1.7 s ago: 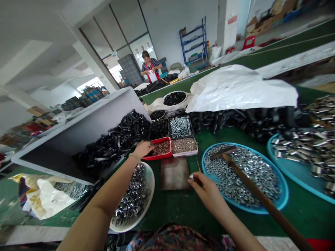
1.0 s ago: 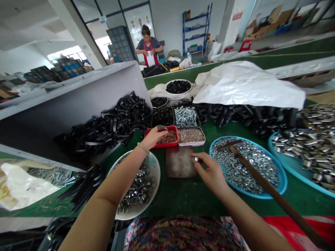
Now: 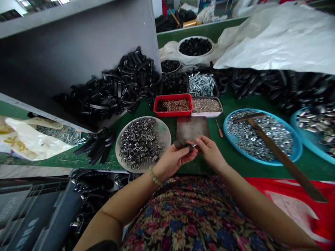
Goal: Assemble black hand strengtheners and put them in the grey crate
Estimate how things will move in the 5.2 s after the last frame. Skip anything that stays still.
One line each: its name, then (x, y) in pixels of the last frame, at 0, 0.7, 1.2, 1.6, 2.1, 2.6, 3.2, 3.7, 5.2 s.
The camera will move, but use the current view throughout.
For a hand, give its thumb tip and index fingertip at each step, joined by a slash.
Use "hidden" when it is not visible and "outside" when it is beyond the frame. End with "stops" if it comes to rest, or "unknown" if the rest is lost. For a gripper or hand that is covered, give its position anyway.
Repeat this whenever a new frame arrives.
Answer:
silver bolt: (194, 146) (191, 143) (221, 136) (278, 138) (226, 136) (206, 138) (195, 133) (202, 130) hidden
black adjustment knob: (190, 148) (194, 149) (225, 145) (278, 148) (231, 146) (214, 143) (202, 138) (208, 136) (207, 144)
left hand: (191, 148)/(192, 144) (164, 135)/(164, 136) (219, 133)/(218, 128) (246, 135)/(244, 138) (223, 130)/(225, 126) (198, 137)/(201, 138) (175, 119)/(183, 114) (137, 106)/(135, 103) (204, 141)/(198, 132)
right hand: (195, 139)/(195, 145) (197, 152)/(191, 149) (228, 149)/(224, 140) (280, 151)/(281, 144) (233, 149)/(229, 142) (215, 145)/(210, 140) (204, 140)/(202, 137) (210, 136)/(207, 133) (209, 144)/(203, 136)

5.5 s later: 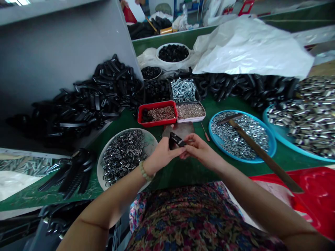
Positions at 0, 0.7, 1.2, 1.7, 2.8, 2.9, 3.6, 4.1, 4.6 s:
black slotted strengthener handle: (174, 139) (178, 139) (179, 139) (178, 138) (183, 130) (182, 131) (181, 138) (180, 141) (176, 135)
steel coil spring: hidden hidden hidden hidden hidden hidden (202, 130) (191, 129) (186, 131)
left hand: (182, 147)/(177, 131) (177, 145)/(180, 134) (178, 146)/(177, 131) (178, 145)/(177, 133) (178, 118)/(184, 120) (184, 121)/(181, 119) (188, 135)/(178, 126) (184, 131)/(176, 126) (186, 138)/(176, 120)
right hand: (186, 142)/(186, 138) (172, 114)/(168, 112) (180, 132)/(180, 134) (236, 130)/(240, 127) (280, 122)/(278, 122) (285, 123)/(283, 122) (207, 130)/(205, 127) (192, 130)/(192, 127) (188, 132)/(188, 129)

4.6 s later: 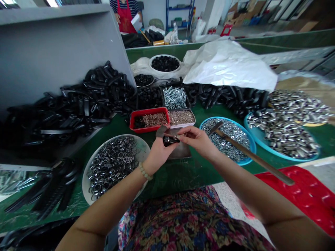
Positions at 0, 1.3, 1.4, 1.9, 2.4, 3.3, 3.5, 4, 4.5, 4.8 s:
black slotted strengthener handle: (169, 141) (170, 143) (173, 143) (170, 165) (172, 173) (165, 148) (165, 148) (165, 148) (170, 148) (173, 147)
steel coil spring: (178, 137) (161, 125) (166, 125) (175, 140) (175, 146) (179, 145) (179, 145) (179, 145) (179, 144) (180, 142)
black hooked strengthener handle: hidden (224, 89) (224, 89) (197, 161) (190, 173) (167, 138) (167, 138) (167, 138) (174, 137) (175, 136)
left hand: (178, 144)/(168, 126) (167, 127)/(167, 132) (170, 128)/(168, 134) (177, 145)/(171, 151) (178, 152)/(171, 157) (153, 117)/(154, 118) (153, 117)/(155, 117) (163, 126)/(164, 120) (170, 139)/(173, 132) (172, 141)/(175, 139)
right hand: (179, 138)/(180, 135) (223, 90)/(221, 86) (235, 87)/(228, 86) (181, 134)/(185, 145) (177, 142)/(180, 153) (163, 116)/(160, 114) (174, 127)/(172, 127) (182, 139)/(184, 141) (193, 140)/(193, 134) (222, 137)/(224, 134)

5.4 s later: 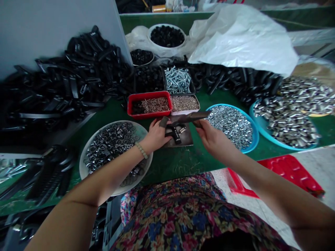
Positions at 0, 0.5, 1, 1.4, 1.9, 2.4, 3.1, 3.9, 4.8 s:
wooden-handled hammer: (216, 142) (258, 143) (245, 137) (245, 137) (245, 137) (245, 137) (245, 137) (245, 137) (203, 139)
black slotted strengthener handle: (172, 134) (179, 130) (169, 141) (169, 141) (169, 141) (167, 143) hidden hidden hidden
steel coil spring: (182, 130) (188, 123) (170, 126) stops
black hooked strengthener handle: (173, 125) (177, 123) (181, 139) (181, 139) (181, 139) (180, 142) (178, 143) stops
left hand: (170, 137)/(170, 123) (175, 131)/(178, 129) (177, 107)/(173, 108) (181, 99)/(180, 101) (180, 100)/(180, 99) (169, 132)/(168, 132) (171, 135)/(169, 135) (171, 140)/(169, 139) (171, 142)/(170, 139)
right hand: (193, 130)/(189, 124) (227, 122)/(228, 116) (183, 102)/(183, 102) (187, 99)/(185, 99) (172, 121)/(171, 122) (173, 124)/(172, 125) (177, 120)/(176, 121) (177, 125)/(174, 124) (191, 131)/(186, 119)

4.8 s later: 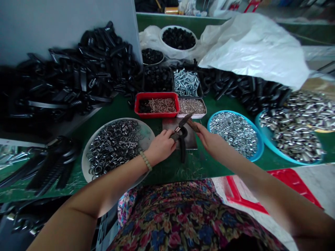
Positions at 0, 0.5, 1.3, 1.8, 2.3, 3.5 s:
wooden-handled hammer: (214, 144) (214, 147) (229, 153) (228, 158) (227, 156) (219, 155)
left hand: (177, 143)/(175, 141) (176, 143)/(174, 139) (190, 97)/(189, 98) (193, 98)/(190, 100) (181, 134)/(180, 133) (168, 154)/(171, 147)
right hand: (200, 135)/(195, 122) (201, 137)/(196, 125) (219, 138)/(216, 129) (216, 142)/(214, 133) (215, 143)/(212, 134) (199, 147)/(194, 132)

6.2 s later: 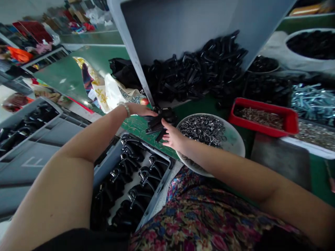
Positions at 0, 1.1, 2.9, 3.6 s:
bunch of black hand strengtheners: (160, 122) (122, 189) hidden hidden
left hand: (157, 113)/(153, 116) (122, 191)/(130, 186) (134, 128)/(127, 122) (271, 97)/(270, 99)
right hand: (164, 120)/(163, 128) (122, 194)/(126, 187) (291, 172)/(270, 161) (313, 105)/(309, 104)

